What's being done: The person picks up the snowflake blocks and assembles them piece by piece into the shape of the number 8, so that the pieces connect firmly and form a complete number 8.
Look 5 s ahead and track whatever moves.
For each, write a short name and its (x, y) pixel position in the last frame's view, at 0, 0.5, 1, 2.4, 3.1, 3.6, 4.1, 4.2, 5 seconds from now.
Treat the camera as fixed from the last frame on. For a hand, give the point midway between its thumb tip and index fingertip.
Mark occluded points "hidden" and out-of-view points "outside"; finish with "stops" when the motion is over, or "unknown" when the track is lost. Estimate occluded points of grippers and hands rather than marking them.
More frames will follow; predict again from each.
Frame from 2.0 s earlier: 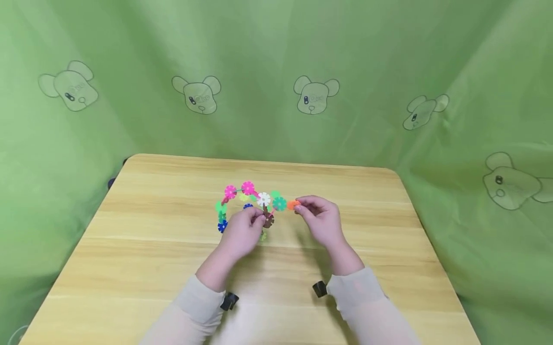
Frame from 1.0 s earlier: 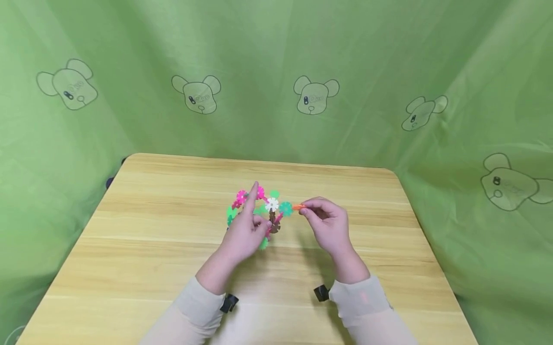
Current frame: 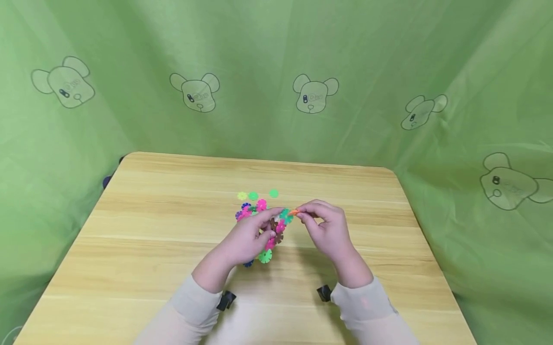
orange snowflake block: (294, 212) (291, 212) (267, 194) (272, 198) (276, 202) (278, 210) (269, 200) (266, 197) (263, 197)
green snowflake block: (274, 193) (274, 193) (274, 193) (281, 185) (287, 196) (289, 205) (279, 190) (274, 188) (268, 187)
yellow snowflake block: hidden hidden (260, 236) (260, 236) (260, 236) (260, 236) (260, 236) (260, 236) (278, 209)
left hand: (293, 218) (292, 208) (276, 200) (281, 202) (285, 206) (286, 210) (278, 201) (276, 197) (273, 196)
right hand: (310, 212) (309, 210) (307, 197) (298, 183) (304, 192) (301, 200) (299, 197) (289, 213) (285, 226)

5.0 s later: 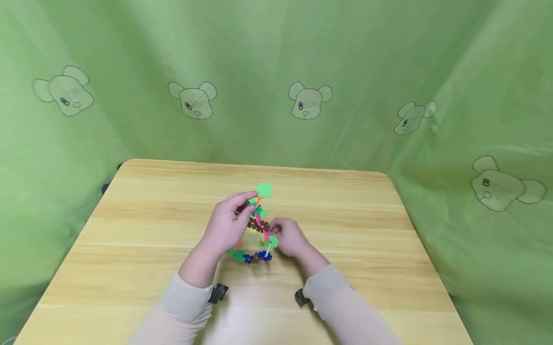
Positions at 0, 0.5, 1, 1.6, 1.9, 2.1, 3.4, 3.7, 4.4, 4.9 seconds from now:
multicolored snowflake block chain: (258, 234) (262, 243) (264, 246) (265, 258) (264, 256) (263, 250) (260, 245) (261, 242) (264, 239) (262, 245)
orange snowflake block: (260, 200) (264, 204) (265, 211) (267, 219) (264, 219) (263, 220) (254, 214) (257, 218) (259, 221) hidden
green snowflake block: (264, 191) (270, 195) (274, 199) (273, 208) (271, 209) (270, 210) (257, 202) (261, 206) (266, 210) (267, 214)
yellow snowflake block: (274, 212) (285, 196) (285, 200) (282, 207) (279, 208) (275, 209) (266, 198) (269, 202) (275, 210) (275, 214)
green snowflake block: hidden hidden hidden hidden hidden hidden (274, 219) (277, 225) (291, 208) (287, 211)
left hand: (270, 199) (275, 202) (278, 204) (282, 212) (280, 212) (279, 211) (269, 205) (272, 207) (277, 209) (281, 212)
right hand: (282, 230) (304, 196) (303, 199) (300, 206) (298, 206) (296, 205) (286, 219) (291, 220) (311, 206) (306, 211)

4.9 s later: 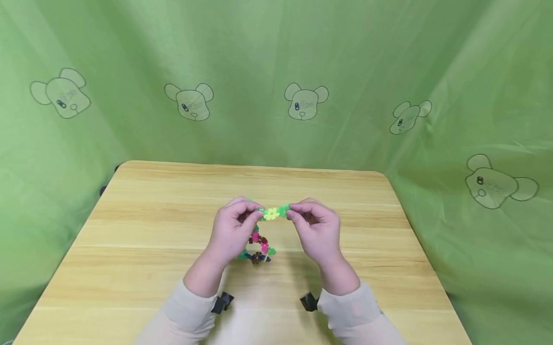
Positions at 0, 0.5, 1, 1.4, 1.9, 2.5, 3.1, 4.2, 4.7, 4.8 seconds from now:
multicolored snowflake block chain: (258, 244) (257, 247) (241, 232) (244, 233) (246, 237) (252, 240) (254, 244) (257, 243) (251, 243) (251, 244)
yellow snowflake block: (271, 214) (272, 216) (244, 194) (250, 196) (249, 197) (251, 199) (255, 203) hidden hidden hidden
green snowflake block: (283, 211) (281, 213) (255, 188) (261, 191) (260, 190) (260, 191) (264, 194) (249, 202) stops
orange snowflake block: hidden hidden (236, 241) (236, 241) (247, 246) (274, 195) (274, 196) (260, 200) stops
left hand: (277, 211) (278, 213) (250, 194) (255, 194) (257, 193) (261, 194) (266, 199) (261, 201) stops
right hand: (302, 210) (299, 213) (276, 227) (254, 243) (263, 246) (292, 197) (293, 199) (287, 207) (266, 223) unknown

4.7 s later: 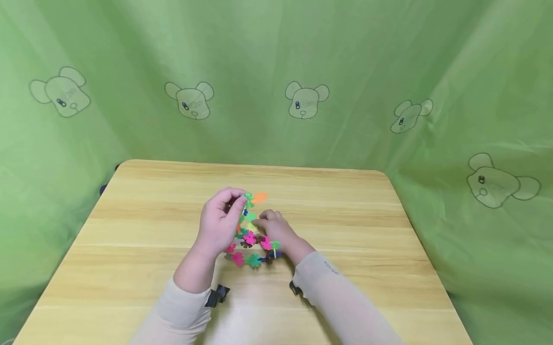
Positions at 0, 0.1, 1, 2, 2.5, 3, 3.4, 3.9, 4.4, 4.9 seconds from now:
multicolored snowflake block chain: (251, 242) (251, 243) (255, 244) (256, 239) (254, 246) (260, 247) (260, 250) (258, 253) (252, 253) (248, 251)
orange snowflake block: (239, 228) (239, 229) (241, 230) hidden hidden hidden (245, 242) (241, 245) (235, 245) (233, 247)
orange snowflake block: (259, 197) (259, 198) (259, 197) (264, 199) (264, 205) (266, 207) (261, 214) (252, 216) stops
yellow snowflake block: (252, 227) (252, 227) hidden (279, 196) (275, 203) (276, 203) (268, 207) (261, 207) (255, 205) (256, 208)
left hand: (261, 198) (261, 198) (264, 195) (267, 199) (271, 203) (273, 205) (277, 207) (268, 206) (262, 205) (263, 206)

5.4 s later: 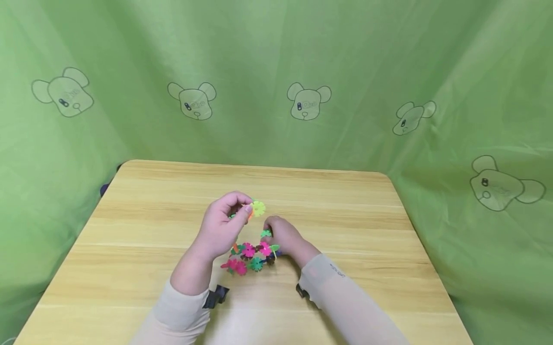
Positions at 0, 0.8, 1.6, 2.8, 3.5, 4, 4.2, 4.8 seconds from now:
multicolored snowflake block chain: (250, 252) (249, 253) (259, 260) (249, 251) stops
green snowflake block: (266, 234) (269, 212) (268, 215) (266, 213) (264, 211) stops
green snowflake block: hidden hidden hidden (251, 200) (272, 216) (267, 206) (275, 198) (274, 205)
right hand: (276, 234) (288, 214) (291, 216) (268, 209) (282, 216) (282, 208) (291, 200) (294, 208)

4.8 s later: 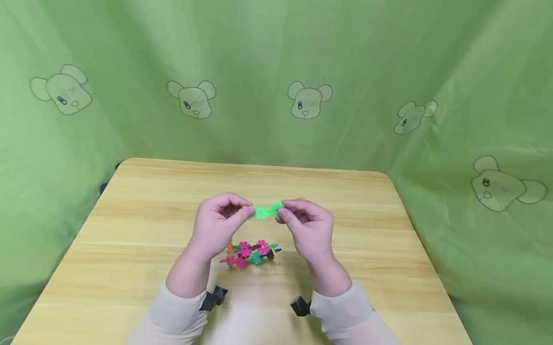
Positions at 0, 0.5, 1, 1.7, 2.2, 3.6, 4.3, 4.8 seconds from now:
multicolored snowflake block chain: (247, 251) (254, 253) (252, 252) (253, 254) (255, 253) (247, 249) (249, 248) (257, 247)
orange snowflake block: (230, 249) (236, 250) (235, 250) (236, 252) (237, 254) (230, 249) (233, 249) (242, 251)
green snowflake block: (262, 213) (261, 211) (260, 212) (261, 212) (245, 219) (240, 209) (240, 207) (245, 211)
green snowflake block: (276, 209) (276, 208) (275, 211) (271, 210) (255, 213) (256, 200) (249, 199) (257, 203)
blue snowflake block: hidden hidden hidden hidden hidden (263, 221) (264, 200) (269, 202)
left hand: (266, 208) (265, 208) (264, 209) (266, 207) (265, 211) (256, 198) (258, 197) (260, 202)
right hand: (294, 208) (295, 209) (294, 210) (289, 210) (290, 200) (276, 223) (280, 202) (286, 204)

